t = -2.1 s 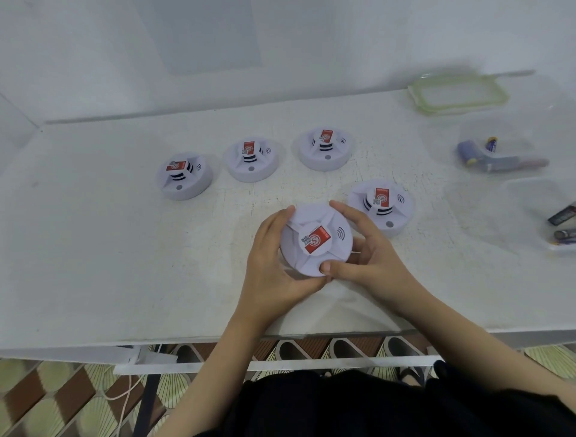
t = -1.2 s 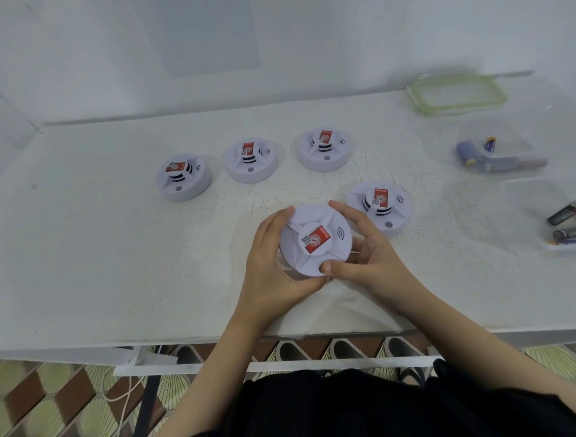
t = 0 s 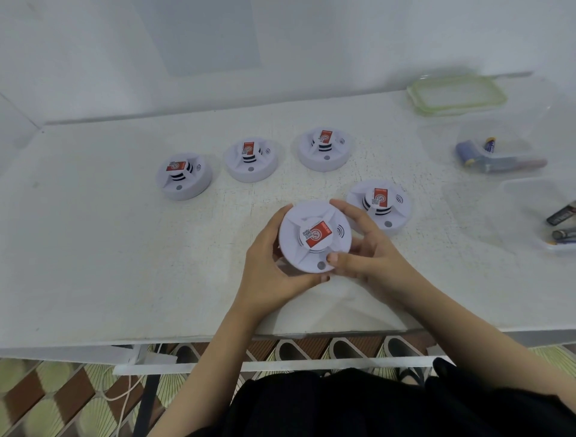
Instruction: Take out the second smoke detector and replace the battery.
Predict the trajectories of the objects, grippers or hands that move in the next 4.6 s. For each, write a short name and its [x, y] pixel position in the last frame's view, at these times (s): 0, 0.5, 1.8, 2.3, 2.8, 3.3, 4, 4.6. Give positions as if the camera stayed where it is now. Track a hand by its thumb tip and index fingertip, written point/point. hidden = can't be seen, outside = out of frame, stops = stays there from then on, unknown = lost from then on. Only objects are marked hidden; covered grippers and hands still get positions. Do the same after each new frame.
right hand: [328, 263]/[328, 207] [322, 272]/[326, 209] [319, 270]/[324, 209] [330, 250]/[326, 206] stops

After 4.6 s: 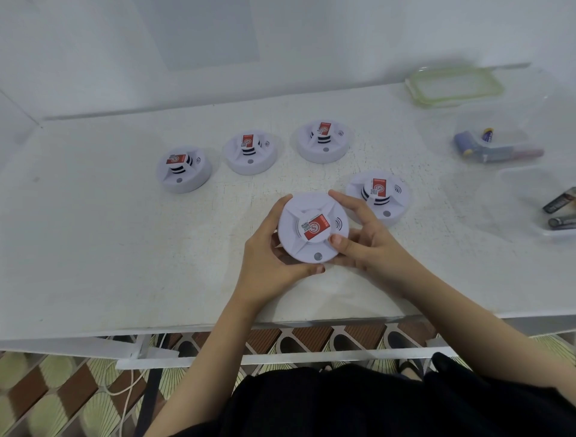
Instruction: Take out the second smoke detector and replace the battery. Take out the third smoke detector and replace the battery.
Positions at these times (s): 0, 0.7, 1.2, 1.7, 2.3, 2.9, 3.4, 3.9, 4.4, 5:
white round smoke detector: [313, 227] [313, 227] [313, 227] [306, 228] [287, 218] stops
white round smoke detector: [322, 140] [322, 140] [322, 140] [322, 140] [322, 140] [316, 139] [336, 113] [379, 157] [462, 169] [498, 187]
white plastic mounting plate: hidden hidden hidden hidden hidden hidden [322, 112] [379, 154] [467, 164] [503, 184]
left hand: [326, 258]/[297, 200] [326, 260]/[297, 200] [324, 262]/[300, 200] [320, 270]/[289, 199] [290, 240]/[269, 191] [252, 213]/[249, 197] [293, 172]/[279, 131] [381, 204]/[348, 127] [444, 214]/[410, 144] [472, 238]/[456, 154]
right hand: [331, 240]/[327, 196] [332, 241]/[327, 197] [327, 238]/[326, 197] [321, 258]/[322, 194] [312, 227]/[306, 187] [315, 160]/[323, 121] [340, 118]/[340, 79] [407, 166]/[405, 114] [475, 194]/[471, 128] [513, 220]/[474, 163]

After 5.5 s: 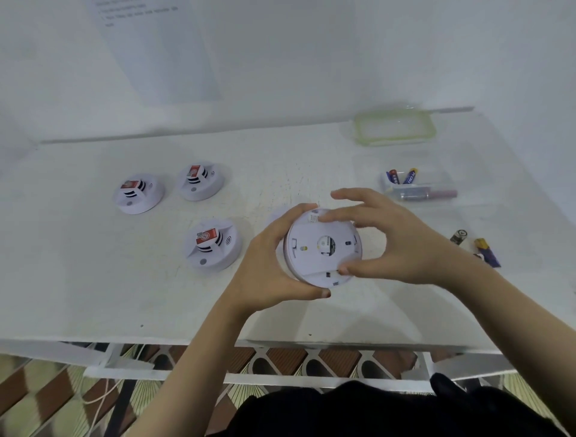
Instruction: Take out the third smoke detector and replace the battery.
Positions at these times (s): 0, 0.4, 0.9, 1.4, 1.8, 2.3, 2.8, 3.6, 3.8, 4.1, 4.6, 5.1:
white round smoke detector: [322, 248] [311, 262] [298, 263] [296, 266] [287, 266] [240, 232] [280, 230] [377, 221] [394, 217] [414, 210] [427, 200] [442, 196]
white plastic mounting plate: [325, 246] [317, 261] [307, 263] [310, 265] [302, 269] [320, 282] [324, 297] stops
black Eveready AA battery: hidden hidden hidden hidden hidden [273, 237] [313, 236] [390, 232] [400, 230] [412, 221] [419, 208] [427, 205]
black Eveready AA battery: hidden hidden hidden hidden hidden [262, 235] [302, 234] [380, 229] [392, 228] [404, 222] [411, 208] [418, 205]
left hand: [325, 294]/[316, 212] [312, 305]/[315, 218] [300, 303]/[304, 225] [294, 305]/[300, 231] [285, 307]/[292, 234] [251, 273]/[243, 205] [286, 272]/[277, 201] [380, 264]/[371, 187] [398, 259]/[391, 181] [417, 253]/[408, 175] [430, 241]/[415, 165] [445, 235]/[432, 160]
right hand: [337, 268]/[318, 217] [328, 284]/[321, 247] [316, 286]/[308, 241] [311, 280]/[308, 245] [299, 274]/[291, 236] [326, 270]/[317, 261] [333, 241]/[329, 209] [414, 223]/[394, 202] [421, 215]/[408, 199] [424, 213]/[428, 194] [443, 205]/[431, 171] [447, 202]/[454, 178]

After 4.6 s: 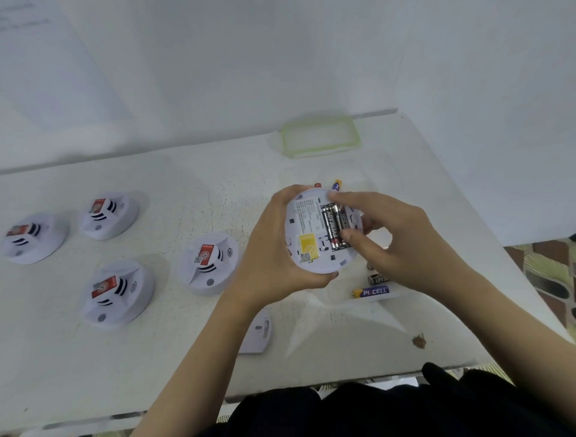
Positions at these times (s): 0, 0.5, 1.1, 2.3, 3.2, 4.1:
white round smoke detector: [323, 230] [333, 226] [316, 214] [341, 226] [301, 200] [295, 171]
black Eveready AA battery: [342, 223] [349, 219] [366, 244] [362, 269] stops
black Eveready AA battery: [331, 226] [340, 223] [321, 211] [352, 223] [373, 259] [388, 241]
left hand: [338, 271]/[312, 190] [349, 264]/[326, 185] [335, 256]/[299, 179] [353, 263]/[329, 188] [326, 233]/[284, 167] [319, 199]/[281, 143]
right hand: [344, 231]/[328, 196] [350, 227]/[348, 204] [375, 225]/[374, 223] [366, 242]/[344, 192] [377, 258]/[370, 259] [347, 182]/[338, 183]

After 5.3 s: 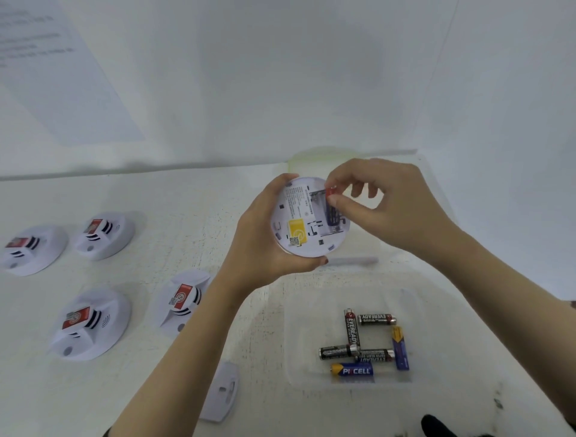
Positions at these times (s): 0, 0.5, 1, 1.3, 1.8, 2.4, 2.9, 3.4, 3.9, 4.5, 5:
white round smoke detector: [310, 217] [302, 212] [293, 211] [287, 202] [273, 209] [274, 215] [278, 221] [283, 249] [230, 290] [134, 345] [92, 394]
dark blue battery with red end: [332, 206] [325, 206] [316, 203] [310, 196] [291, 203] [292, 208] [298, 209] [308, 239] [256, 279] [159, 336] [118, 387]
dark blue battery with red end: [313, 245] [313, 245] [313, 245] [313, 245] [315, 240] [319, 198] [290, 223] [297, 248] [245, 283] [159, 333] [124, 378]
left hand: [327, 254]/[295, 179] [320, 251]/[286, 178] [318, 248]/[286, 177] [309, 239]/[278, 168] [290, 244]/[263, 179] [296, 248]/[265, 185] [302, 257]/[270, 190] [303, 294]/[267, 206] [251, 341]/[221, 242] [145, 401]/[133, 295] outside/[100, 342]
right hand: [332, 196]/[326, 190] [327, 195]/[316, 183] [321, 193]/[308, 183] [319, 190]/[303, 168] [311, 232]/[311, 220] [323, 196]/[327, 187] [304, 240]/[298, 233] [301, 268]/[303, 197] [246, 308]/[244, 237] [178, 346]/[190, 313] outside/[197, 367]

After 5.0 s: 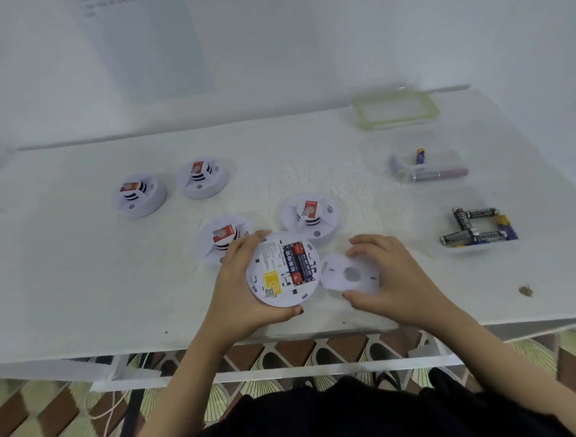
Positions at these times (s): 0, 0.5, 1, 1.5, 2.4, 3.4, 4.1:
white round smoke detector: [284, 268] [290, 280] [292, 276] [293, 274] [293, 271] [297, 234] [295, 255]
white plastic mounting plate: [351, 274] [310, 283] [301, 273] [299, 272] [300, 270] hidden hidden
left hand: [303, 308]/[275, 233] [305, 320]/[288, 246] [302, 319]/[286, 241] [301, 318]/[289, 236] [301, 310]/[288, 239] [312, 278]/[285, 205] [304, 290]/[279, 226]
right hand: [344, 295]/[344, 256] [297, 310]/[297, 260] [289, 298]/[286, 249] [290, 300]/[281, 249] [283, 288]/[301, 250] [325, 245]/[313, 194] [294, 284]/[301, 223]

